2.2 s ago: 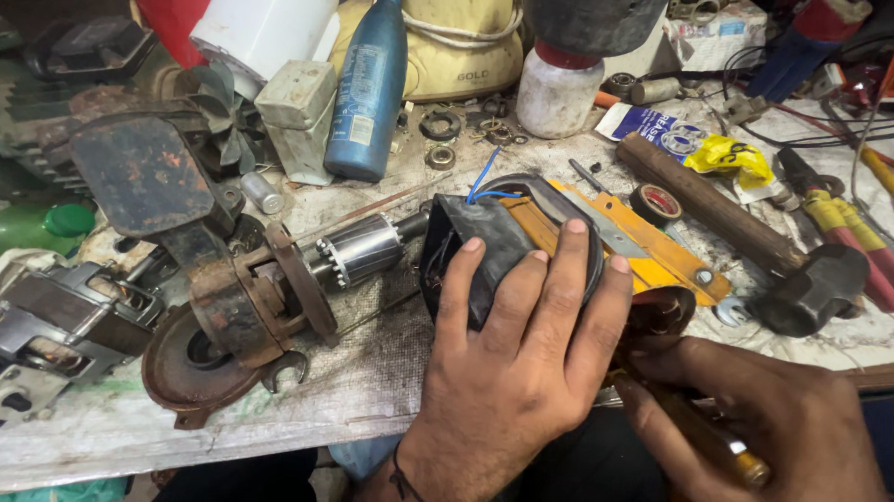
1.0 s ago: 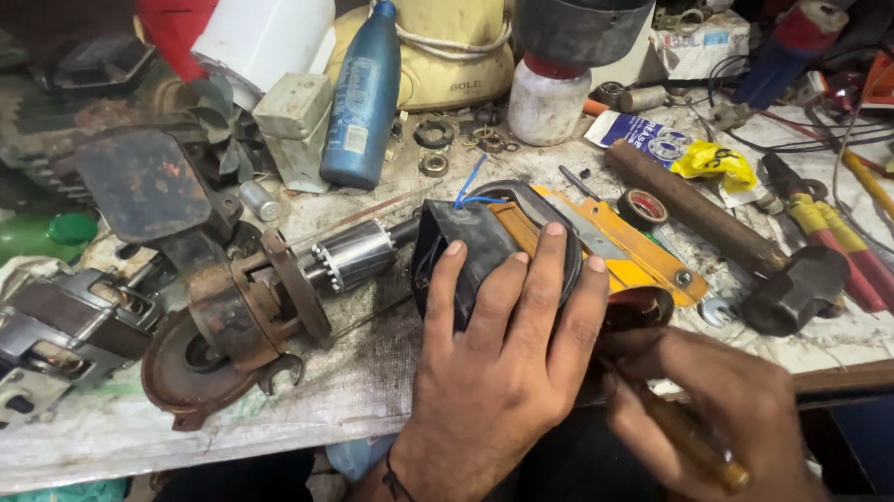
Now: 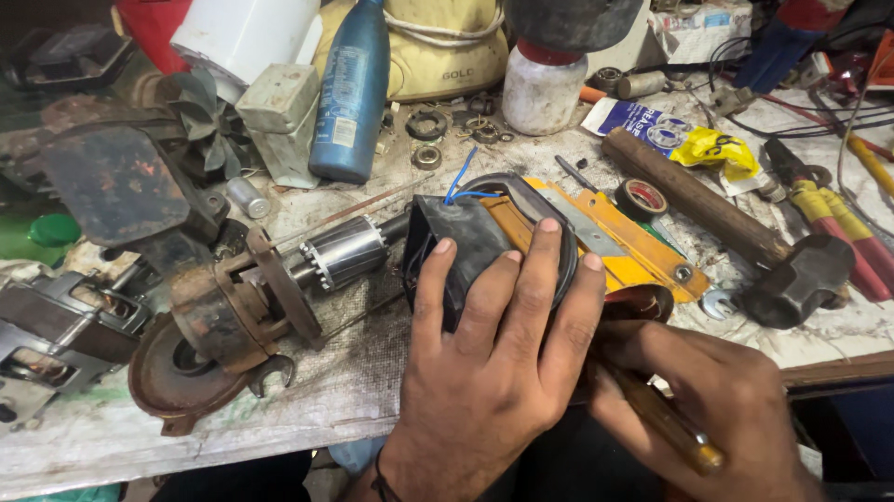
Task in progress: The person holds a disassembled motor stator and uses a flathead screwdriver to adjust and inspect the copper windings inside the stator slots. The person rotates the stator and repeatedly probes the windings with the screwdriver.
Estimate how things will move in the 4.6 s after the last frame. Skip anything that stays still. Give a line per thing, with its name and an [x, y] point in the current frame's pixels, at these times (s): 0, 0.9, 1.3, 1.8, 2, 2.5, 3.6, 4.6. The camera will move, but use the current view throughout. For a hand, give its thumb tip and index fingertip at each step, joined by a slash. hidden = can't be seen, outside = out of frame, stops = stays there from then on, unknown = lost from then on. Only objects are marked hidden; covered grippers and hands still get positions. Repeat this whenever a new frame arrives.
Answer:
yellow motor stator with black terminal box: [546, 262] [509, 275] [503, 274] [514, 268] [521, 267] [529, 266] [534, 265] [544, 266]
amber-handled flathead screwdriver: [647, 404] [588, 442] [581, 442] [605, 420] [629, 426] [639, 426] [648, 424] [609, 441]
left hand: [574, 312]/[583, 261] [521, 335]/[519, 280] [515, 340]/[512, 281] [512, 311]/[528, 265] [524, 322]/[537, 271] [533, 312]/[549, 265] [546, 323]/[556, 266] [553, 320]/[563, 269]
right hand: [595, 396]/[610, 354] [558, 408]/[586, 397] [550, 411]/[584, 398] [563, 414]/[573, 369] [583, 411]/[582, 368] [590, 405]/[595, 362] [593, 392]/[604, 361] [573, 403]/[586, 375]

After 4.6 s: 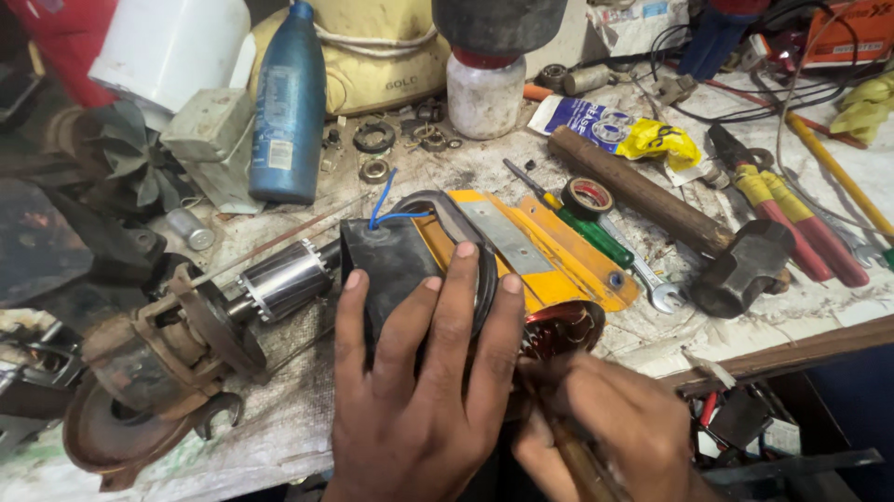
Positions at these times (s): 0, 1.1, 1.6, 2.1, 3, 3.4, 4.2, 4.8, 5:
amber-handled flathead screwdriver: [568, 446] [560, 403] [546, 404] [554, 401] [596, 391] [589, 387] [596, 446] [585, 453] [603, 457]
right hand: [533, 410]/[542, 381] [518, 394]/[546, 372] [536, 424]/[527, 365] [528, 394]/[551, 381] [564, 392]/[565, 361] [560, 398]/[555, 363] [553, 407]/[570, 417] [544, 407]/[550, 400] [555, 411]/[565, 410]

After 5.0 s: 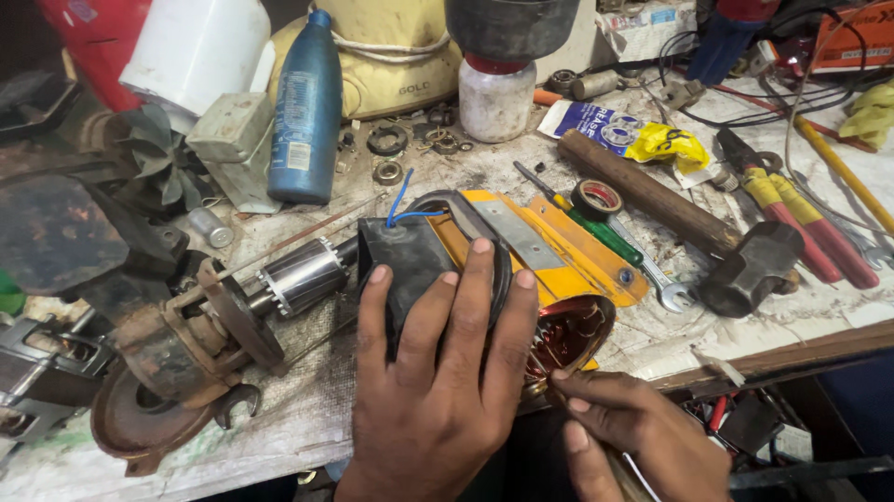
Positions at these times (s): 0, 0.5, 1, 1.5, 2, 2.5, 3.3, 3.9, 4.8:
amber-handled flathead screwdriver: [612, 453] [584, 416] [585, 436] [587, 400] [570, 429] [556, 426] [590, 422] [587, 430] [579, 420]
left hand: [517, 319]/[517, 274] [511, 323]/[516, 271] [516, 326]/[517, 271] [503, 328]/[513, 269] [470, 334]/[482, 275] [497, 334]/[506, 284] [491, 342]/[512, 299] stops
right hand: [564, 408]/[574, 407] [547, 382]/[550, 376] [549, 403]/[551, 386] [545, 385]/[544, 354] [534, 407]/[549, 388] [527, 409]/[533, 382] [542, 410]/[559, 388] [543, 411]/[561, 395] [535, 400]/[551, 384]

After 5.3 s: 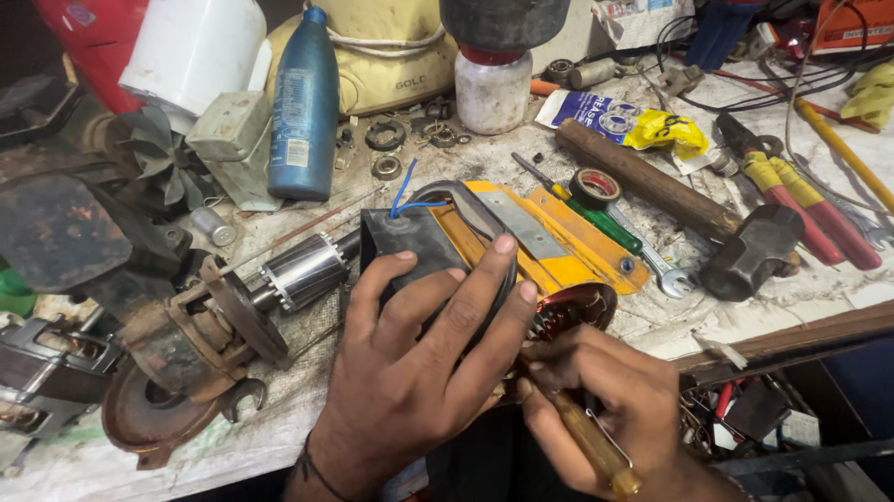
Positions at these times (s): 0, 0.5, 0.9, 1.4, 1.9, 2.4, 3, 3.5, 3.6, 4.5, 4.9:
yellow motor stator with black terminal box: [497, 264] [498, 260] [500, 263] [498, 261] [482, 255] [464, 250] [466, 249] [482, 254] [486, 256] [492, 258] [493, 260]
amber-handled flathead screwdriver: [570, 413] [566, 417] [571, 401] [580, 398] [600, 405] [593, 365] [603, 364] [591, 354] [589, 354] [584, 381] [582, 389]
left hand: [501, 332]/[518, 287] [504, 332]/[519, 284] [508, 332]/[521, 291] [502, 333]/[519, 290] [493, 371]/[476, 253] [479, 364]/[442, 225] [479, 374]/[453, 224] [496, 379]/[477, 237] [495, 383]/[485, 240] [507, 375]/[505, 253] [511, 354]/[509, 257]
right hand: [532, 391]/[551, 385] [535, 389]/[554, 390] [538, 389]/[553, 374] [545, 388]/[549, 368] [557, 391]/[557, 359] [547, 368]/[539, 320] [555, 368]/[547, 320] [548, 359]/[538, 326] [548, 361]/[536, 326] [533, 373]/[543, 343] [536, 377]/[550, 363]

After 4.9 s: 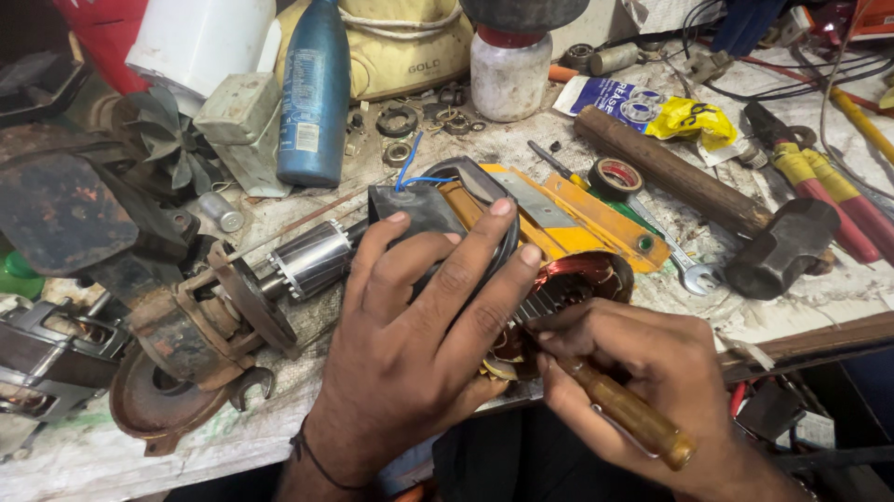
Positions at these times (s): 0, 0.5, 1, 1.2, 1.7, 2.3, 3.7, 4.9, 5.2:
yellow motor stator with black terminal box: [510, 251] [511, 253] [510, 251] [508, 249] [510, 250] [505, 249] [491, 246] [499, 249] [505, 254]
amber-handled flathead screwdriver: [598, 386] [589, 402] [579, 387] [586, 385] [567, 372] [555, 354] [620, 384] [582, 385] [589, 389]
left hand: [526, 349]/[527, 248] [510, 335]/[527, 252] [529, 373]/[528, 252] [541, 371]/[526, 250] [519, 357]/[527, 254] [522, 373]/[518, 252] [491, 373]/[478, 243] [518, 376]/[506, 254] [524, 368]/[523, 263]
right hand: [550, 373]/[565, 359] [539, 370]/[557, 357] [538, 381]/[541, 340] [560, 386]/[555, 348] [537, 365]/[547, 346] [531, 358]/[535, 334] [572, 382]/[569, 343] [540, 384]/[538, 350] [550, 390]/[546, 346]

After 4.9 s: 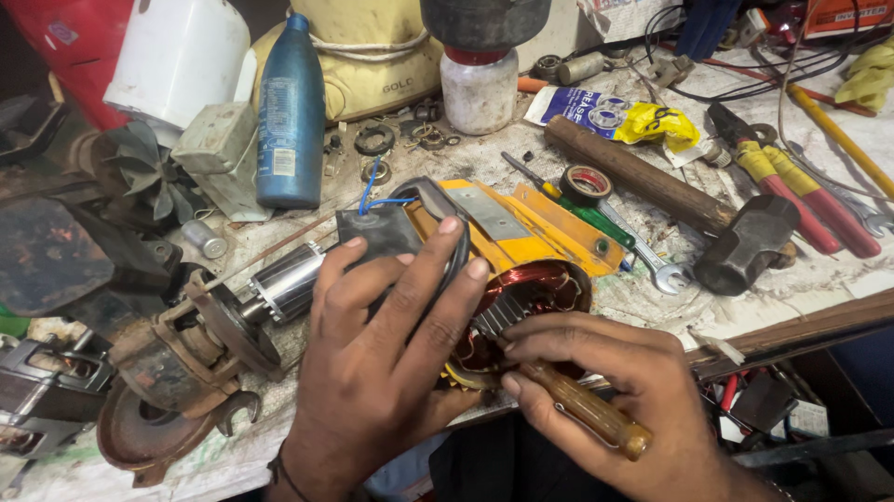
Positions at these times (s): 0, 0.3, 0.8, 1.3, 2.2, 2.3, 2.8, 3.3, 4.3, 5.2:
amber-handled flathead screwdriver: [562, 389] [569, 393] [577, 396] [561, 402] [543, 377] [550, 376] [566, 372] [571, 378] [556, 378] [523, 349]
left hand: [500, 384]/[477, 266] [504, 376]/[494, 274] [502, 371]/[500, 277] [500, 365]/[496, 276] [491, 386]/[474, 269] [500, 378]/[473, 268] [499, 380]/[474, 268] [501, 381]/[480, 267] [485, 387]/[470, 267] [490, 377]/[471, 273]
right hand: [522, 391]/[517, 357] [532, 396]/[526, 353] [535, 390]/[535, 364] [520, 388]/[523, 360] [514, 390]/[510, 339] [517, 381]/[514, 337] [529, 379]/[520, 340] [531, 376]/[524, 347] [517, 368]/[512, 345] [489, 349]/[482, 316]

